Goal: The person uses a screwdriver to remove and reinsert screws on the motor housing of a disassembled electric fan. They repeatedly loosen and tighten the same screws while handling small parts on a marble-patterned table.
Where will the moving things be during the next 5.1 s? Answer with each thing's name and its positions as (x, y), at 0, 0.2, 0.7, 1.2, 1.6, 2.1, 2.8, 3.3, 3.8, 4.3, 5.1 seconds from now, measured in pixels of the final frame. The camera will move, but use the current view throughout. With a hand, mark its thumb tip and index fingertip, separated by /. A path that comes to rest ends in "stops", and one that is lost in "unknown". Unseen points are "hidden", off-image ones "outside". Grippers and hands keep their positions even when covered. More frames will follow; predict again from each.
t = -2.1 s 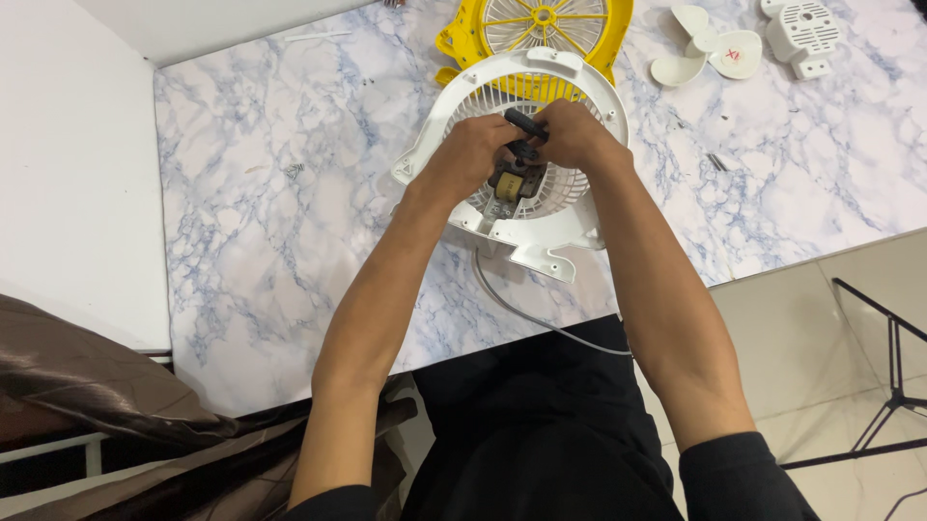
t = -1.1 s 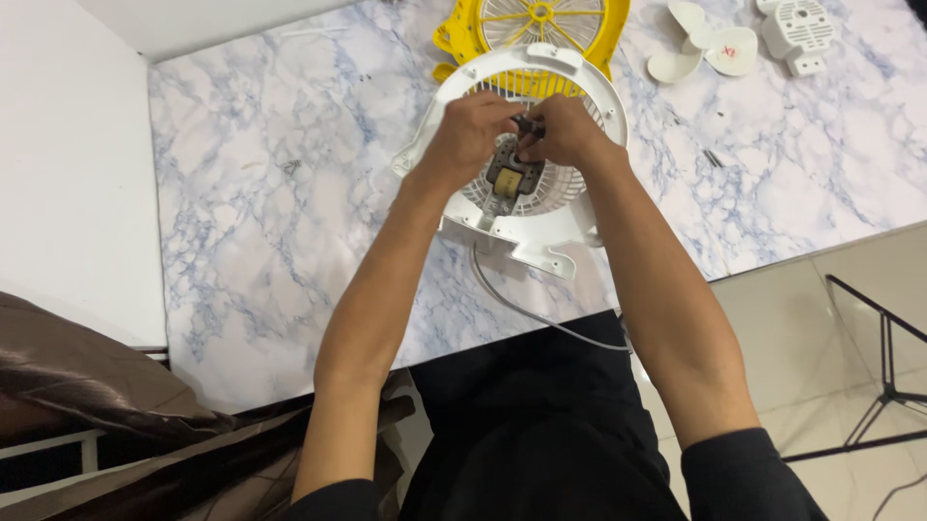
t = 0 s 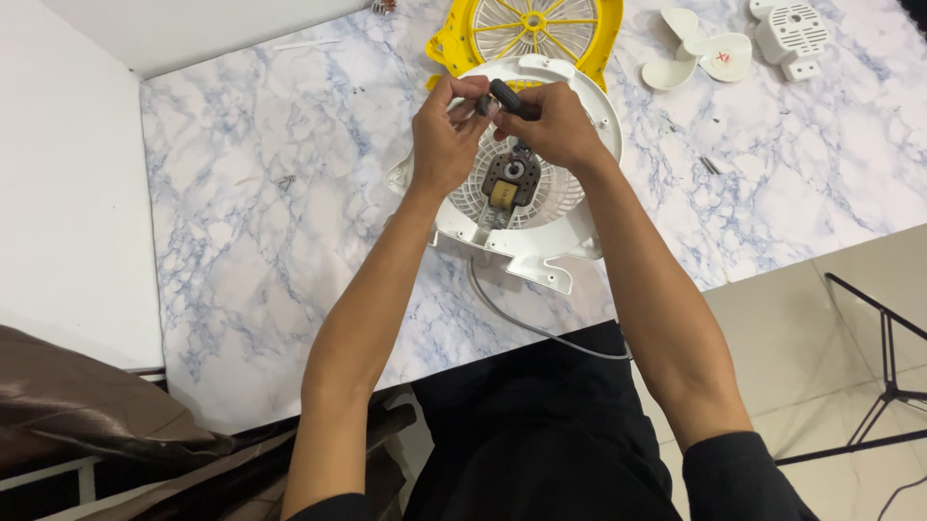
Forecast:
black-handled screwdriver: (511, 101) (517, 100) (528, 92) (527, 93) (525, 97) (536, 94) (527, 97) (519, 94) (517, 97) (527, 103) (553, 85)
small black motor bracket: (485, 106) (481, 108) (494, 99) (493, 105) (497, 106) (495, 113) (490, 129) (495, 129) (499, 118) (498, 120) (521, 118)
long metal screw: (482, 125) (484, 125) (490, 126) hidden hidden hidden hidden hidden hidden hidden (412, 92)
left hand: (493, 105)/(481, 92) (502, 107)/(486, 95) (485, 109)/(489, 97) (491, 117)/(491, 100) (492, 116)/(495, 103) (503, 124)/(503, 97) (490, 106)/(493, 109) (491, 105)/(486, 110) (489, 107)/(491, 123) (495, 114)/(495, 125) (401, 93)/(407, 87)
right hand: (497, 122)/(502, 124) (502, 117)/(509, 114) (509, 109)/(509, 108) (510, 109)/(506, 114) (513, 109)/(516, 108) (517, 111)/(514, 113) (508, 113)/(510, 105) (495, 124)/(500, 112) (499, 129)/(511, 112) (499, 126)/(500, 111) (520, 104)/(530, 90)

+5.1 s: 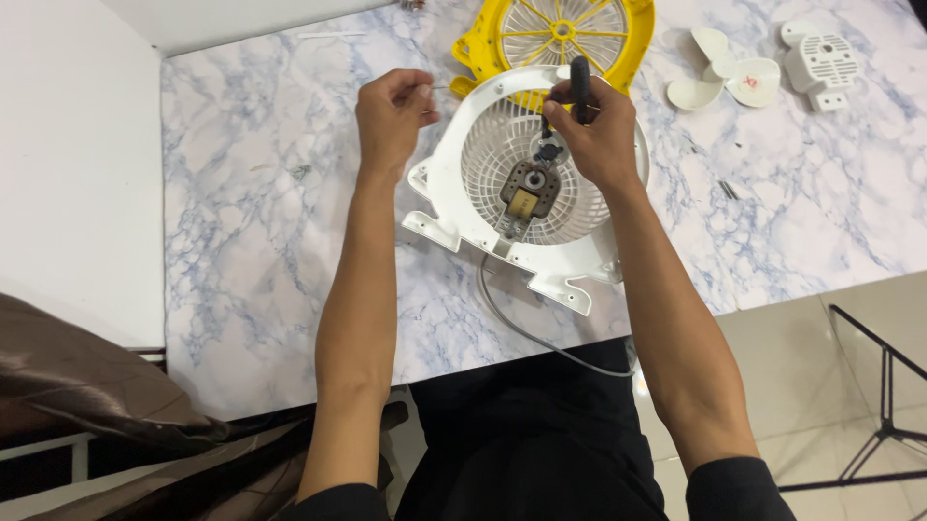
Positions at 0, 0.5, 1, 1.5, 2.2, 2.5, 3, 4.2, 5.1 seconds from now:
black-handled screwdriver: (581, 93) (579, 90) (570, 92) (575, 96) (614, 79) (589, 93) (559, 81) (580, 56) (610, 64)
small black motor bracket: (546, 123) (542, 123) (537, 125) (541, 125) (551, 92) (532, 104) (507, 98) (527, 74) (530, 70)
long metal screw: (440, 87) (368, 121) hidden hidden (361, 89) stops
left hand: (427, 87)/(432, 81) (361, 121)/(362, 118) (365, 103)/(360, 97) (365, 101)/(354, 91) (528, 112)/(521, 67) (517, 97)/(521, 89) (527, 84)/(509, 107) (527, 85)/(532, 61) (526, 81)/(523, 58)
right hand: (546, 108)/(557, 96) (544, 106)/(552, 97) (538, 111)/(546, 102) (542, 112)/(550, 105) (576, 101)/(577, 84) (549, 119)/(552, 104) (528, 113)/(528, 106) (549, 79)/(547, 65) (554, 71)/(553, 59)

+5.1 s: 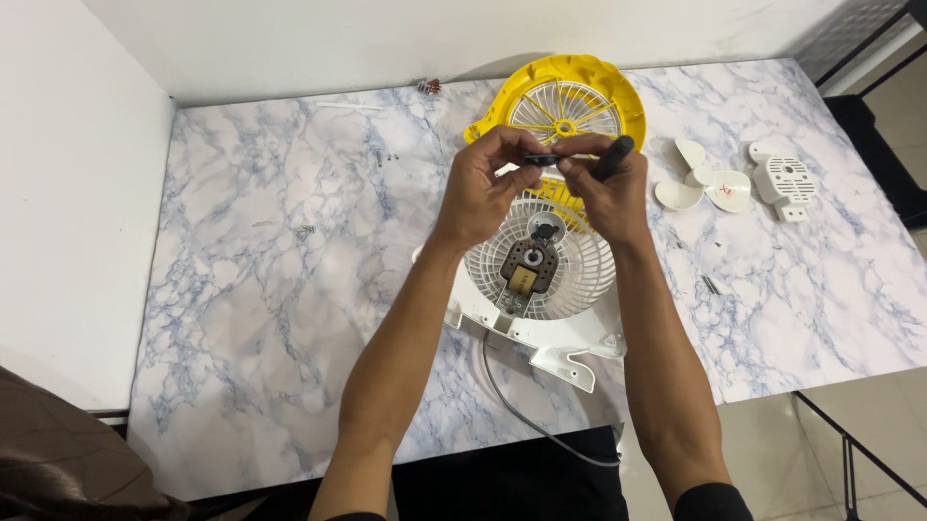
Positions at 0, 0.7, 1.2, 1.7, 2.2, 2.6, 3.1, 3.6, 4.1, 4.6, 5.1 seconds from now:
black-handled screwdriver: (610, 161) (592, 176) (599, 153) (599, 159) (586, 167) (589, 161) (582, 157) (581, 158) (588, 154) (571, 168) (571, 162)
small black motor bracket: (540, 159) (543, 159) (533, 157) (531, 161) (526, 167) (525, 166) (528, 160) (516, 157) (526, 159) (516, 175) (515, 168)
left hand: (538, 169)/(536, 149) (533, 167)/(534, 150) (534, 161)/(531, 145) (532, 165)/(531, 150) (526, 171)/(526, 158) (530, 171)/(526, 157) (528, 168)/(524, 156) (517, 163)/(519, 147) (518, 163)/(527, 148) (523, 160)/(519, 171) (516, 151)/(511, 164)
right hand: (560, 161)/(559, 152) (552, 166)/(549, 149) (545, 164)/(545, 154) (542, 176)/(540, 155) (533, 179)/(537, 162) (538, 174)/(540, 163) (536, 165)/(539, 159) (530, 162)/(530, 153) (545, 159)/(539, 165) (523, 176)/(520, 177) (523, 170)/(525, 173)

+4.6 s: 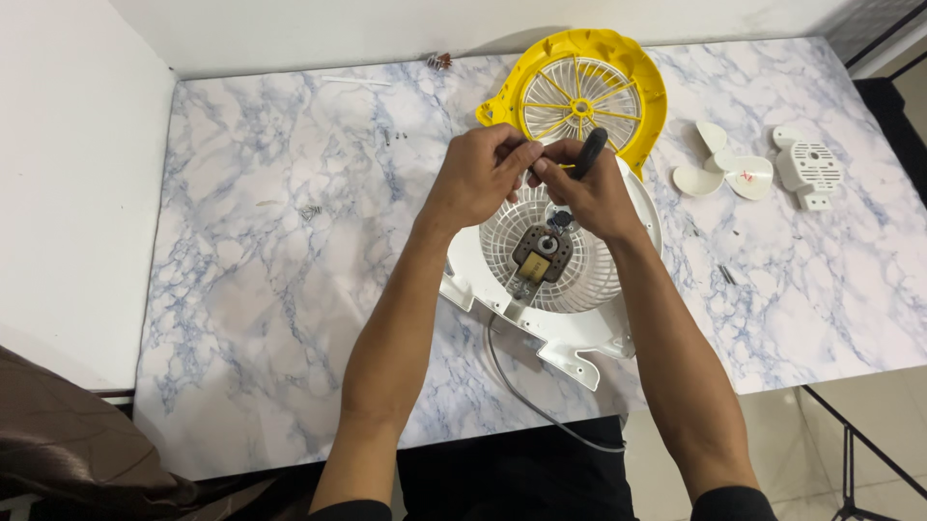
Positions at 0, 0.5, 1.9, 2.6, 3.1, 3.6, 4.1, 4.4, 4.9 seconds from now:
black-handled screwdriver: (588, 153) (588, 147) (577, 144) (552, 152) (548, 148) (547, 151) (559, 151) (592, 121) (589, 146)
small black motor bracket: (530, 159) (529, 152) (517, 123) (520, 125) (518, 123) (517, 125) (497, 111) (517, 112) (511, 114)
left hand: (539, 144)/(533, 155) (532, 134)/(525, 147) (511, 128)/(506, 120) (520, 134)/(510, 132) (515, 130)/(507, 124) (511, 128)/(506, 125) (491, 114)/(491, 96) (505, 116)/(510, 106) (501, 117)/(505, 104)
right hand: (538, 161)/(534, 162) (538, 154)/(539, 158) (551, 146)/(559, 132) (536, 150)/(545, 136) (533, 150)/(534, 126) (532, 149)/(535, 127) (548, 149)/(551, 128) (579, 125)/(584, 102) (569, 131)/(566, 110)

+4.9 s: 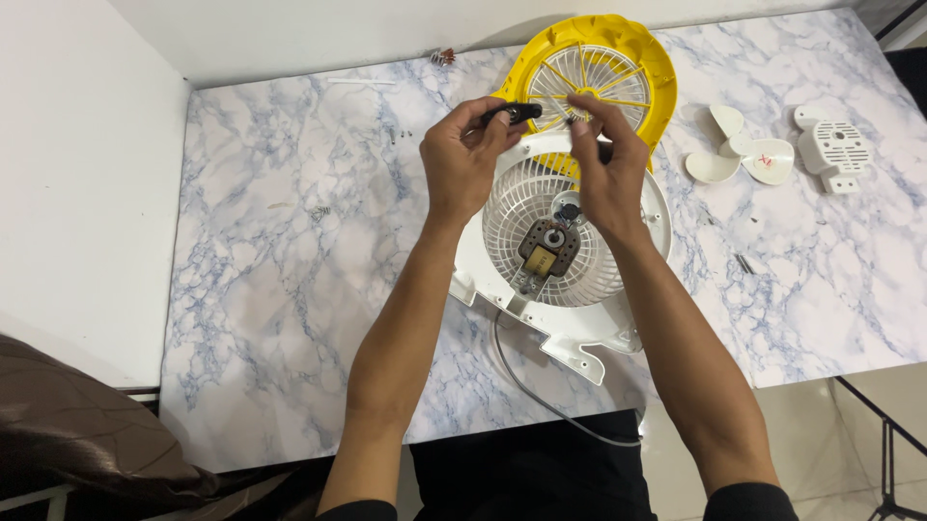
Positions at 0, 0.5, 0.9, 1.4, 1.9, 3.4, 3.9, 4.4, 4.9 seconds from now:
black-handled screwdriver: (594, 140) (555, 149) (549, 151) (537, 152) (534, 154) (604, 137) (598, 145) (596, 149) (605, 166)
small black motor bracket: (514, 111) (517, 108) (531, 115) (523, 110) (514, 107) (550, 146) (543, 152) (544, 156) (550, 172)
left hand: (503, 115)/(508, 102) (504, 114)/(506, 97) (520, 123)/(518, 105) (513, 118)/(516, 100) (505, 116)/(501, 99) (538, 145)/(535, 133) (530, 142)/(511, 143) (535, 149)/(516, 140) (533, 176)/(538, 158)
right hand: (572, 126)/(569, 105) (543, 143)/(543, 125) (535, 146)/(537, 120) (527, 159)/(531, 116) (528, 168)/(527, 121) (568, 138)/(561, 142) (558, 147)/(552, 150) (558, 150)/(554, 152) (568, 170)/(566, 167)

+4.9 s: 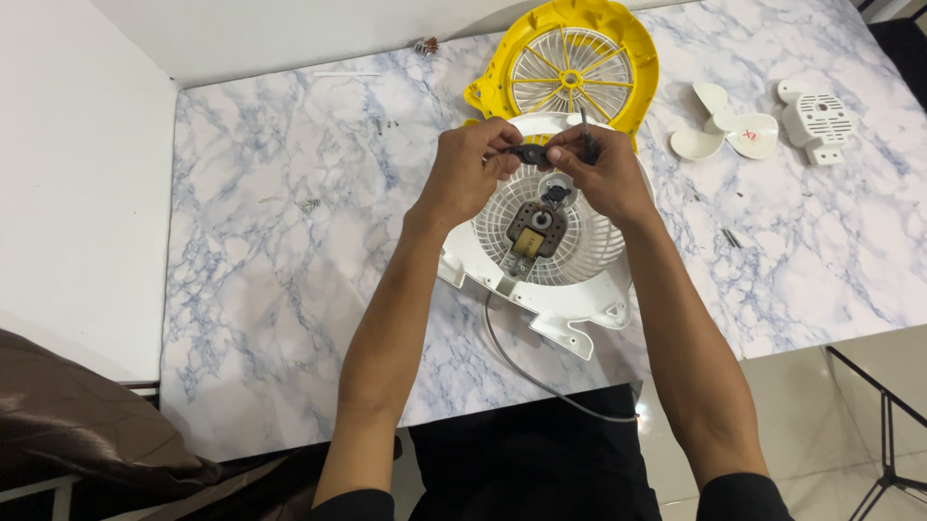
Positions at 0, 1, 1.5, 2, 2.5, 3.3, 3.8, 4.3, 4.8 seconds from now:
black-handled screwdriver: (588, 145) (578, 185) (574, 187) (560, 192) (561, 187) (566, 185) (563, 155) (506, 158) (327, 124)
small black motor bracket: (530, 153) (545, 202) (544, 209) (539, 215) stops
left hand: (516, 159)/(520, 140) (525, 210)/(531, 195) (526, 215)/(532, 201) (518, 214)/(529, 200) (516, 208)/(525, 201) (520, 213)/(529, 196) (524, 170)/(545, 122) (491, 160)/(497, 147) (340, 121)/(336, 130)
right hand: (551, 151)/(550, 149) (564, 207)/(565, 203) (562, 214)/(567, 210) (557, 217)/(563, 210) (557, 220)/(566, 207) (559, 219)/(567, 205) (554, 171)/(552, 148) (498, 164)/(511, 138) (470, 139)/(474, 137)

